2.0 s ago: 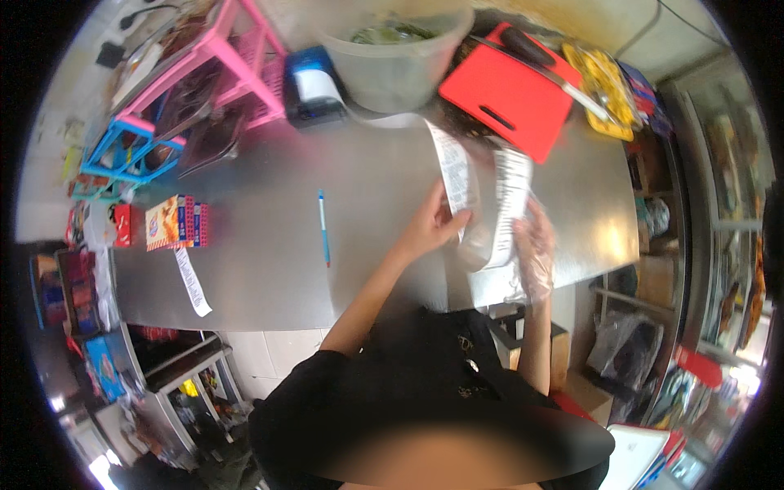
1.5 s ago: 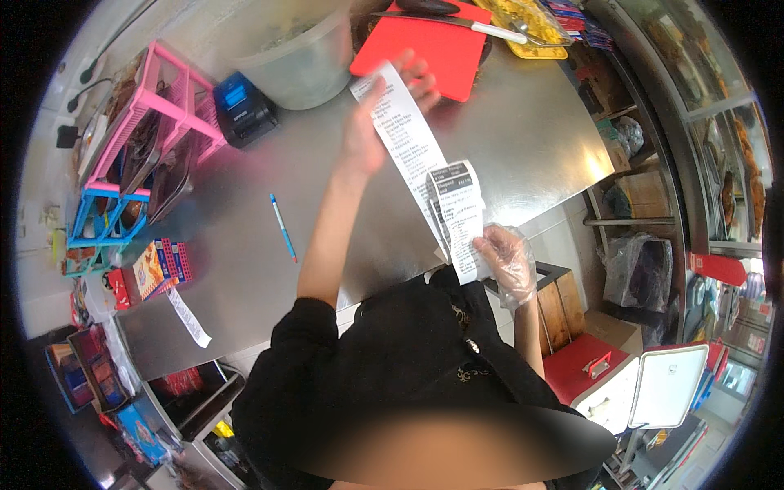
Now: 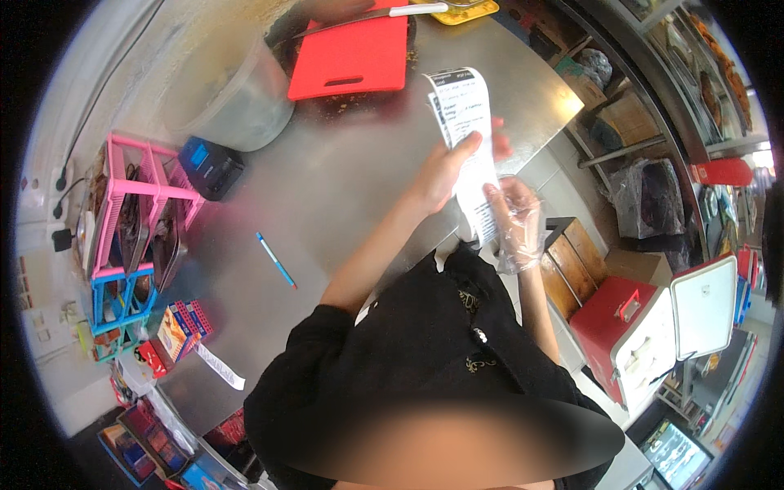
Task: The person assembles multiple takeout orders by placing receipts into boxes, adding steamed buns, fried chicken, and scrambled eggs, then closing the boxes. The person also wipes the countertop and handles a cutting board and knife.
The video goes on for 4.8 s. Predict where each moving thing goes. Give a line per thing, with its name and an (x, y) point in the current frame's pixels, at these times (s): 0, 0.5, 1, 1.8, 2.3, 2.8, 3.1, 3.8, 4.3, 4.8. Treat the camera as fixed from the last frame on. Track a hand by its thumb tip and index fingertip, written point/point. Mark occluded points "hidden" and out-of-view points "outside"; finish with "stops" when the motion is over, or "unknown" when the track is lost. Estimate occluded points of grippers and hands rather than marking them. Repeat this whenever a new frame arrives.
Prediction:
bunch of white paper receipts: (469, 149) (251, 243) (241, 163) (224, 318) (204, 344) (191, 282) (215, 247) (213, 197) (204, 208) (197, 202)
translucent plastic tub of green leaves: (235, 98) (235, 98) (234, 100) (237, 207) (228, 233) (261, 181) (246, 153) (231, 114) (225, 120) (223, 119)
left hand: (472, 126)/(494, 124) (244, 221)/(251, 210) (212, 129)/(217, 137) (211, 296)/(196, 288) (218, 324)/(201, 316) (211, 261)/(197, 251) (192, 226)/(182, 216) (174, 175)/(178, 181) (162, 181)/(170, 190) (160, 174)/(167, 182)
right hand: (484, 190)/(484, 190) (415, 87)/(411, 96) (408, 69)/(399, 81) (381, 203)/(370, 191) (285, 139)/(281, 124) (448, 75)/(446, 66) (411, 134)/(404, 124) (418, 37)/(417, 31) (414, 75)/(402, 71) (394, 84)/(390, 69)

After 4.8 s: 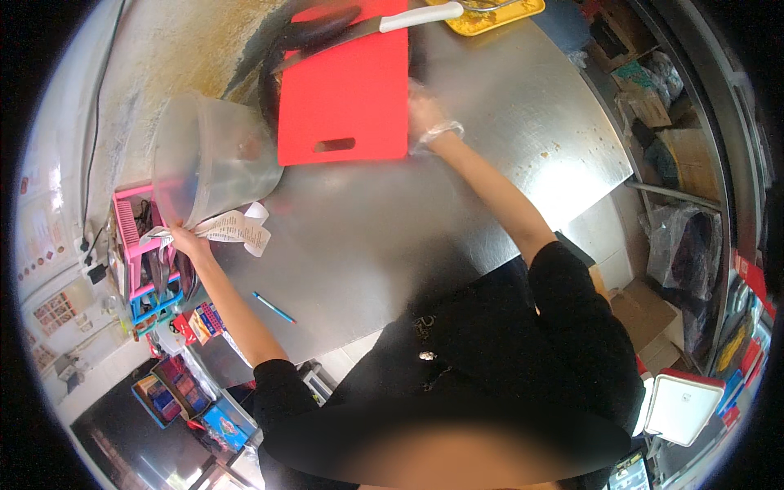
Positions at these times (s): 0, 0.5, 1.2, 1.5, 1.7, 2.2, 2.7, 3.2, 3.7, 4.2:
bunch of white paper receipts: (208, 230) (203, 213) (228, 307) (241, 380) (246, 377) (254, 316) (323, 272) (343, 228) (380, 216) (450, 202)
left hand: (169, 215)/(178, 215) (168, 198)/(172, 198) (197, 296)/(194, 279) (215, 371)/(206, 352) (224, 367)/(215, 349) (231, 308)/(226, 275) (293, 262)/(290, 231) (263, 250)/(310, 166) (263, 206)/(349, 113) (334, 146)/(465, 95)
right hand: (395, 112)/(391, 89) (575, 87)/(582, 72) (441, 184)/(438, 165) (360, 168)/(356, 152) (549, 110)/(562, 95) (470, 55)/(457, 54) (532, 46)/(521, 46) (424, 189)/(409, 179) (450, 238)/(445, 242) (593, 216)/(572, 215)

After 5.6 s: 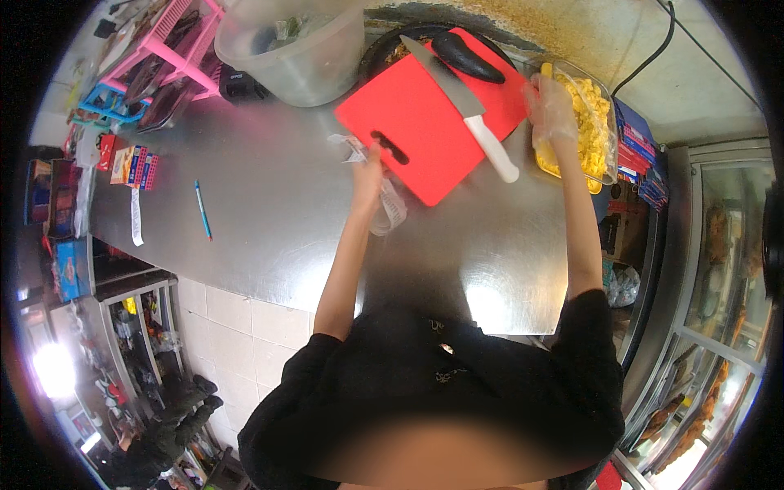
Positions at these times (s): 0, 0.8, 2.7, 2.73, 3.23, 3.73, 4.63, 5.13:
bunch of white paper receipts: (374, 184) (306, 202) (233, 85) (239, 80) (212, 79) (307, 198) (394, 272) (388, 268)
red cutting board: (431, 115) (389, 139) (448, 217) stops
white-handled knife: (467, 110) (413, 143) (438, 239) stops
black stone pestle: (466, 58) (428, 89) (492, 209) stops
left hand: (373, 141)/(380, 142) (310, 161)/(320, 168) (247, 65)/(239, 59) (251, 60)/(242, 55) (220, 66)/(218, 69) (329, 220)/(325, 201) (382, 239)/(422, 200) (361, 204)/(417, 204)
right hand: (519, 94)/(532, 87) (483, 100)/(494, 109) (596, 257)/(596, 268) (595, 259)/(595, 270) (601, 279)/(612, 278) (367, 225)/(373, 189) (426, 283)/(422, 263) (417, 286)/(409, 276)

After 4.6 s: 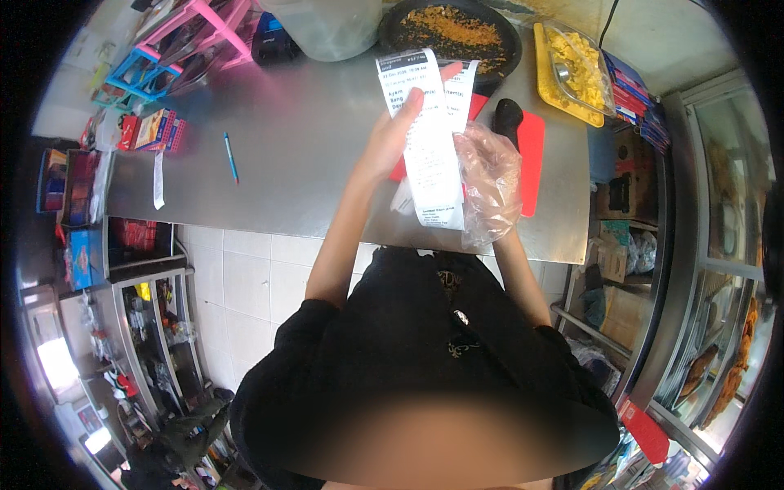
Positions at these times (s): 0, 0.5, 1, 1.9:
bunch of white paper receipts: (426, 137) (421, 138) (357, 126) (283, 230)
black stone pestle: (507, 120) (507, 120) (508, 122) (517, 133)
left hand: (417, 90)/(445, 78) (397, 74)/(442, 82) (367, 90)/(384, 95) (289, 228)/(300, 236)
right hand: (456, 145)/(451, 131) (449, 149)/(439, 154) (508, 141)/(524, 132) (478, 28)/(496, 24)

